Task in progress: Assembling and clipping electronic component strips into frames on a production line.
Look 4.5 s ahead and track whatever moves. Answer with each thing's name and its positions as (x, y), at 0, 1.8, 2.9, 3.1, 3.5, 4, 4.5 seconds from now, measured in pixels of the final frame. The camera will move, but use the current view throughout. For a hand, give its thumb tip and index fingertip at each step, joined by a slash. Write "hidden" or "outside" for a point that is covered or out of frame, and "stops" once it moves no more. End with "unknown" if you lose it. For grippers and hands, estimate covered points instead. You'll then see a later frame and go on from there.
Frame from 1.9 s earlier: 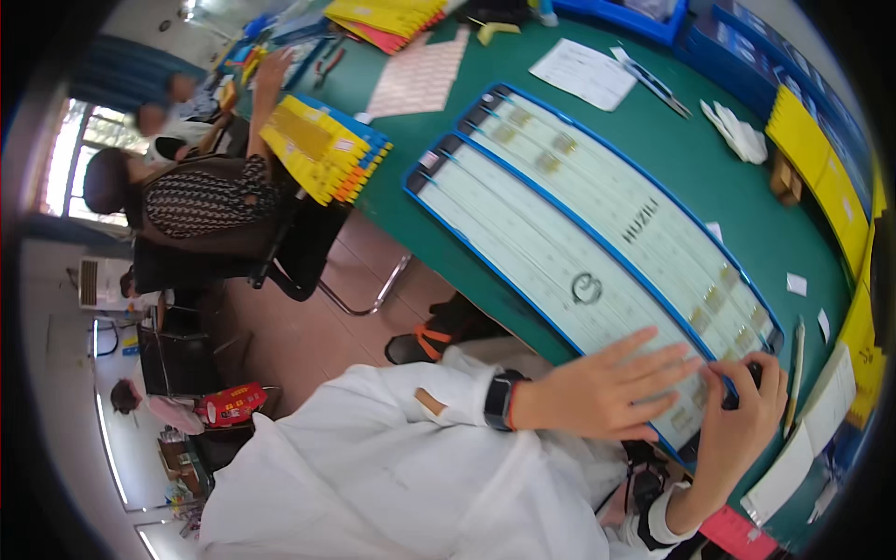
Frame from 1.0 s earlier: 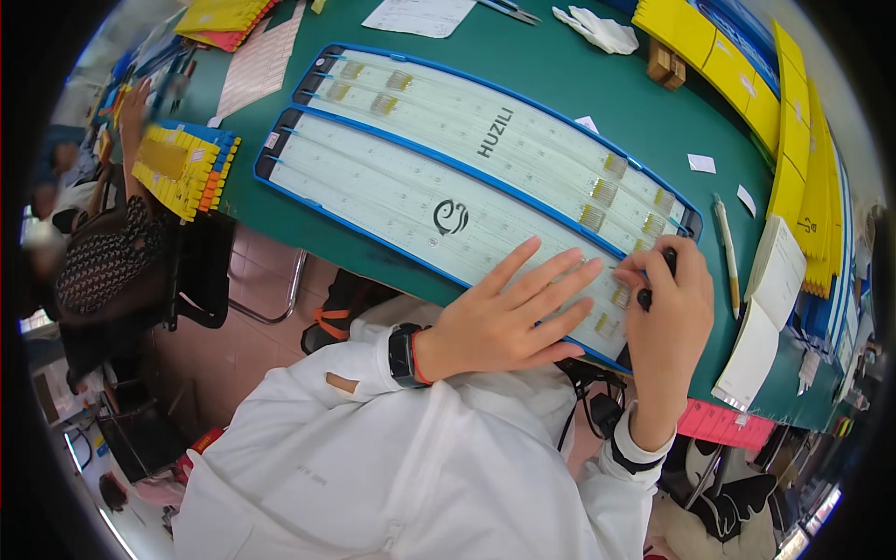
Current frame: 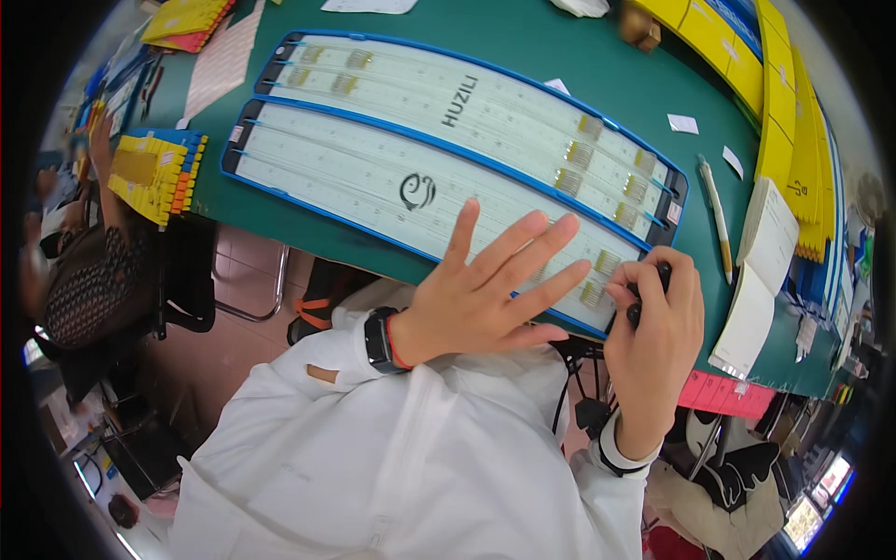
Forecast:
left hand: (566, 337)/(585, 269) (194, 160)/(169, 149) (186, 159)/(167, 152) (186, 159)/(166, 153) (188, 162)/(172, 153) (189, 162)/(173, 155) (207, 153)/(193, 143)
right hand: (627, 287)/(630, 282) (763, 322)/(756, 290) (779, 323)/(766, 302) (783, 317)/(772, 299) (763, 306)/(760, 291) (750, 275)/(767, 275) (688, 220)/(708, 215)

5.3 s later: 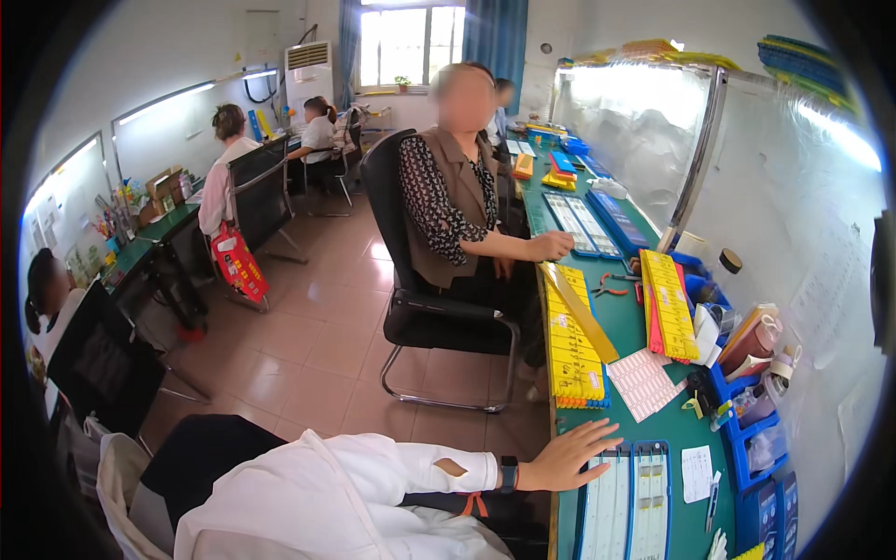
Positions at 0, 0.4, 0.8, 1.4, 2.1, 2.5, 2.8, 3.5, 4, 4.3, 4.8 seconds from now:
left hand: (604, 467)/(620, 438) outside outside outside outside outside outside outside outside outside outside

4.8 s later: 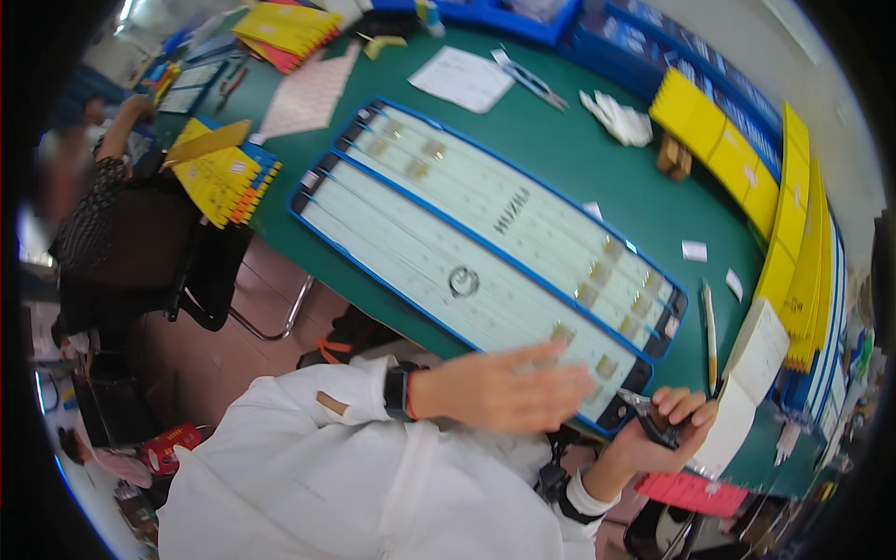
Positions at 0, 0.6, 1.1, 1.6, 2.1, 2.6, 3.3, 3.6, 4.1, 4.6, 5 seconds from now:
open blue HUZILI case: (483, 241) (483, 241) (483, 241) (483, 241) (483, 241) (483, 241) (483, 241) (483, 241) (483, 241) (483, 241) (501, 268)
black-handled pliers: (651, 416) (655, 399) (648, 392) (648, 408) (641, 420) (638, 419) (637, 426) (634, 428) (630, 430) (656, 424) (675, 420)
left hand: (542, 420)/(568, 400) (515, 418)/(542, 391) (520, 420)/(545, 399) (526, 443)/(553, 435) (546, 405)/(554, 391) (543, 403)/(553, 392) (547, 402)/(547, 392) (539, 402)/(546, 394) (539, 399)/(543, 396) (496, 370)/(506, 361) (472, 372)/(467, 351)
right hand: (713, 417)/(694, 420) (711, 401)/(695, 403) (717, 410)/(701, 406) (713, 414)/(693, 408) (714, 425)/(693, 420) (712, 421)/(688, 418) (713, 425)/(691, 423) (712, 423)/(688, 421) (715, 423)/(687, 422) (715, 438)/(713, 425) (641, 335)/(686, 315)

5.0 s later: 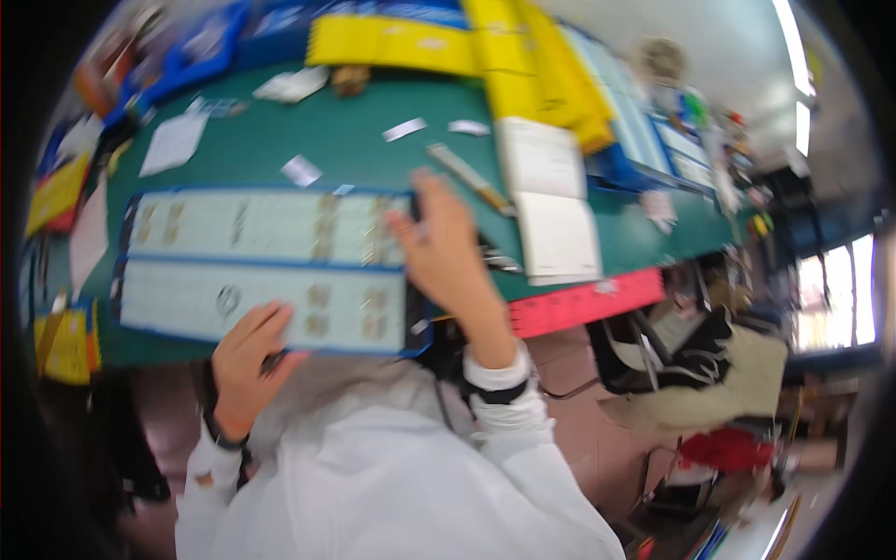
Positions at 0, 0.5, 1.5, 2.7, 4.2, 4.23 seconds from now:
open blue HUZILI case: (266, 263) (259, 268) (316, 72) (322, 64) stops
left hand: (297, 355)/(276, 341) (263, 361)/(262, 341) (211, 193)/(249, 176) (217, 184)/(263, 167) (255, 202)/(257, 171) (256, 204)/(257, 173)
right hand: (388, 218)/(423, 175) (345, 205)/(359, 242) (418, 167)/(381, 149) (438, 170)/(409, 133) (433, 172)/(399, 136) (433, 175)/(400, 139)

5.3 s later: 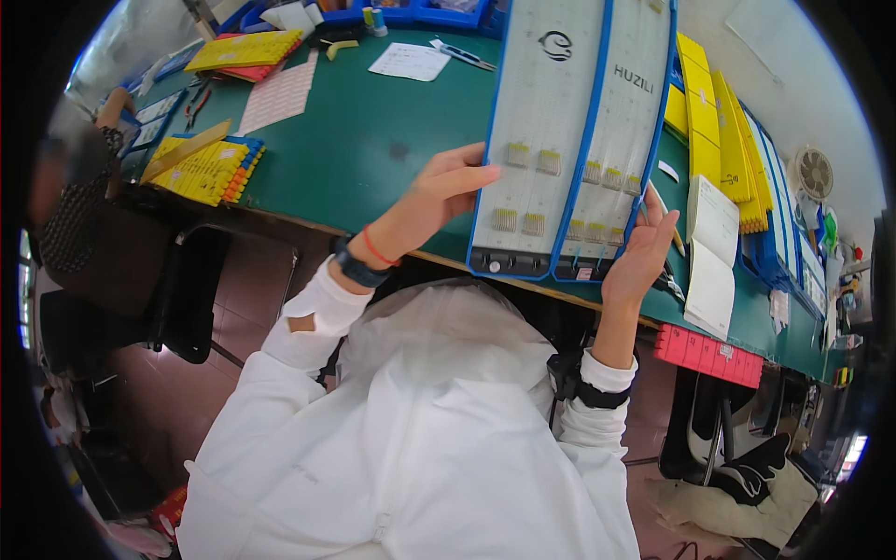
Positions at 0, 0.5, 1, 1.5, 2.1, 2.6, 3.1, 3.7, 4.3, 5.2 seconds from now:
open blue HUZILI case: (591, 98) (405, 221) (396, 66) (505, 188) (490, 179) stops
red foam board: (711, 356) (711, 356) (692, 361) (775, 432) (699, 68) (646, 98) stops
left hand: (494, 161)/(519, 151) (333, 213)/(340, 173) outside (578, 146)/(552, 145) (483, 308)/(515, 277) (483, 283)/(512, 258) unknown
right hand: (678, 213)/(641, 181) (683, 282)/(672, 261) (735, 379)/(731, 376) (774, 467)/(776, 449) (769, 127)/(745, 118) unknown

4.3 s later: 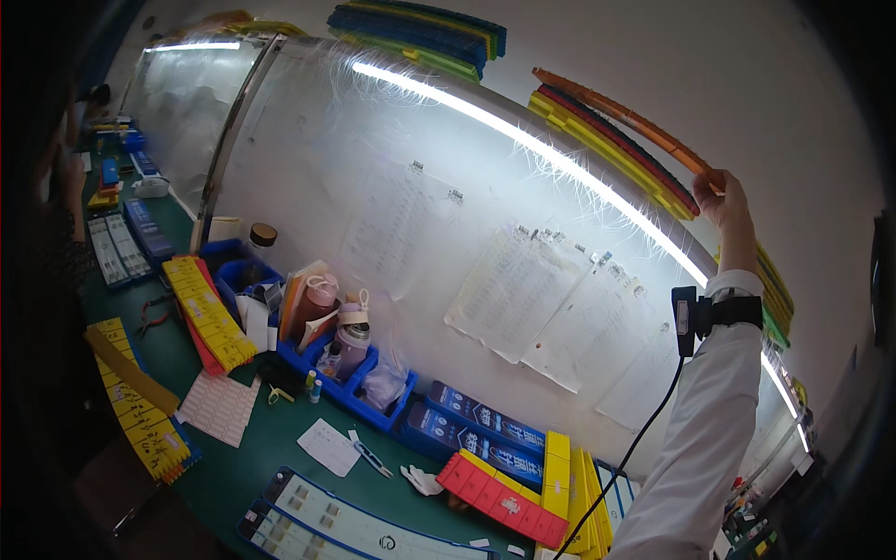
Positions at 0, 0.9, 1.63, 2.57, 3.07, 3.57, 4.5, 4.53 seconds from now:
red foam board: (503, 501) (503, 501) (503, 501) (503, 501) (503, 501) (503, 501) (525, 516) (527, 519)
orange foam board: (633, 119) hidden hidden (859, 336) hidden hidden outside outside

